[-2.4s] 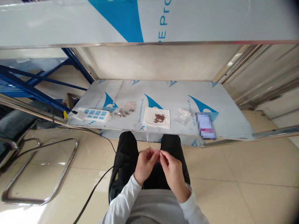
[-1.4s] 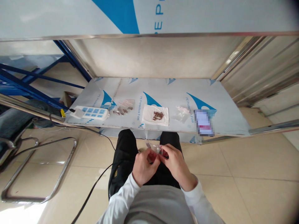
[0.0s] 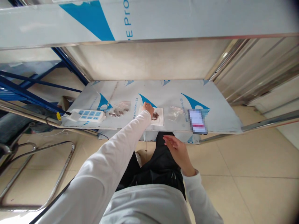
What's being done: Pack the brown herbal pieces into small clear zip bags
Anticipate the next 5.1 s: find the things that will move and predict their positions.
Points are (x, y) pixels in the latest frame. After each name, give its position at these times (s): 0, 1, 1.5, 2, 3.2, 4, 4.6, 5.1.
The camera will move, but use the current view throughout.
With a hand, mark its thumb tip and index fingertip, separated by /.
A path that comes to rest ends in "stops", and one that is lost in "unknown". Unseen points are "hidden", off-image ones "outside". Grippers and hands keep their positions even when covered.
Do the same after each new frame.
small clear zip bag: (155, 113) (150, 112) (154, 114) (155, 114) (152, 132) (176, 112) (174, 109) (174, 108)
left hand: (152, 113)/(152, 110) (148, 111)/(148, 107) (156, 112)/(155, 110) (161, 109)/(160, 109) (151, 123)/(152, 122) (161, 139)/(161, 141) (142, 133)/(143, 133) (116, 111)/(111, 109)
right hand: (166, 139)/(163, 137) (160, 141)/(157, 140) (159, 140)/(157, 139) (159, 142)/(157, 140) (157, 126)/(156, 125) (176, 112)/(182, 106) (171, 112)/(173, 107) (167, 115)/(168, 109)

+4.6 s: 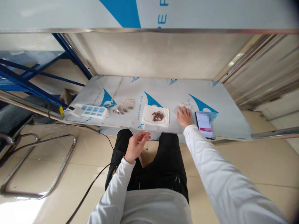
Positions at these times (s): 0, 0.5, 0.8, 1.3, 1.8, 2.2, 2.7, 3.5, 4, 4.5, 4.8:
small clear zip bag: hidden hidden hidden (128, 105) (115, 105) (150, 132) (153, 152) (153, 147) (154, 149) (154, 139) (158, 129)
left hand: (148, 134)/(149, 134) (120, 109)/(115, 106) (118, 108)/(115, 105) (126, 107)/(126, 107) (114, 95)/(115, 100) (149, 129)/(148, 132) (154, 146)/(153, 151) (154, 141)/(152, 146) (156, 144)/(153, 150) (160, 144)/(156, 140) (163, 138)/(160, 118)
right hand: (178, 113)/(179, 107) (174, 116)/(175, 110) (168, 124)/(169, 117) (158, 129)/(158, 122) (157, 135)/(157, 128) (156, 131)/(153, 127) (152, 156)/(152, 148) (158, 142)/(155, 141) (158, 145)/(155, 147) (160, 140)/(156, 136) (161, 130)/(159, 125)

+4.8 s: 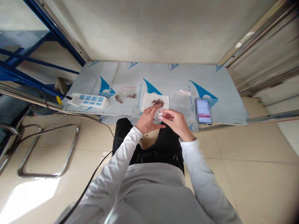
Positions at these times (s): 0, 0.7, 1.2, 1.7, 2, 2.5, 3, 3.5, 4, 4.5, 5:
small clear zip bag: (158, 116) (158, 100) (162, 107) (181, 96) stops
small clear zip bag: hidden hidden hidden (119, 97) (118, 98) (126, 97) (147, 125) (152, 134) (151, 145) (152, 146) (158, 154)
left hand: (162, 125)/(160, 106) (160, 100)/(159, 98) (159, 109)/(158, 99) (129, 102)/(126, 99) (120, 100)/(117, 98) (121, 100)/(120, 101) (139, 126)/(140, 125) (154, 136)/(154, 136) (152, 140)/(152, 143) (154, 141)/(152, 145) (157, 158)/(155, 163)
right hand: (160, 117)/(159, 113) (169, 122)/(167, 119) (166, 116)/(166, 112) (181, 98)/(186, 93) (183, 103)/(187, 96) (157, 113)/(155, 111) (153, 123)/(151, 124) (156, 142)/(150, 137) (153, 144)/(148, 147) (153, 147)/(151, 146) (165, 151)/(163, 149)

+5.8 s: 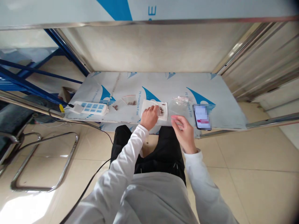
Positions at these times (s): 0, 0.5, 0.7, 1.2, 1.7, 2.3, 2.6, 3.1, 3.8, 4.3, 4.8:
small clear zip bag: (159, 111) (158, 106) (160, 106) (163, 110) (158, 132) (164, 126) (161, 126) (178, 104) stops
small clear zip bag: (117, 106) (117, 106) (117, 106) (117, 106) (117, 106) (117, 106) (117, 106) (118, 107) (117, 109) (137, 119) (148, 135)
left hand: (156, 115)/(158, 109) (158, 106)/(157, 107) (163, 105)/(160, 106) (162, 114)/(161, 104) (156, 137)/(154, 138) (159, 125)/(159, 127) (152, 126)/(151, 128) (123, 111)/(122, 110) (117, 109)/(117, 108) (135, 121)/(135, 122) (150, 133)/(150, 136)
right hand: (171, 121)/(171, 118) (173, 141)/(170, 138) (172, 142)/(168, 140) (174, 133)/(173, 128) (168, 126)/(165, 128) (169, 118)/(169, 120) (169, 120)/(169, 122) (181, 103)/(185, 101) (172, 122)/(171, 119) (143, 120)/(144, 115) (151, 142)/(147, 131)

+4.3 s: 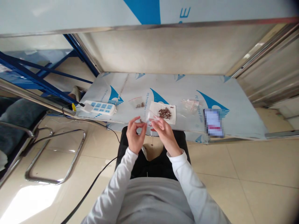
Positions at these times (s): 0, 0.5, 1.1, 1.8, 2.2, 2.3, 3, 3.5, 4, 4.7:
small clear zip bag: (145, 121) (157, 139) (159, 145) (159, 146) (161, 147) (162, 145) (167, 114) (165, 110) (163, 107) (171, 134)
left hand: (143, 123)/(143, 124) (159, 138)/(158, 140) (160, 143)/(162, 148) (167, 148)/(164, 154) (167, 156)/(163, 154) (169, 159)/(162, 139) (163, 113)/(163, 109) unknown
right hand: (152, 124)/(152, 117) (159, 147)/(156, 135) (159, 150)/(159, 148) (171, 148)/(165, 145) (168, 147)/(162, 147) (169, 146)/(161, 144) (178, 135)/(178, 127) (176, 149)/(175, 141) (174, 150)/(173, 142) (171, 136)/(169, 136)

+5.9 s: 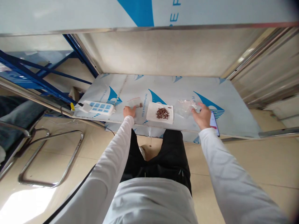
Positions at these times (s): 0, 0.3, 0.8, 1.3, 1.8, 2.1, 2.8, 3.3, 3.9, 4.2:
small clear zip bag: (134, 104) (132, 103) (128, 102) (153, 132) (157, 145) (158, 152) (160, 140) (163, 122) (163, 109) (162, 108)
right hand: (192, 109)/(196, 104) (184, 119)/(186, 112) (167, 124)/(168, 119) (158, 140)/(152, 135) (156, 153)/(155, 151) (161, 148)/(157, 153) (164, 143)/(162, 135) (174, 129)/(171, 127) (175, 142)/(172, 139) (173, 141)/(171, 138)

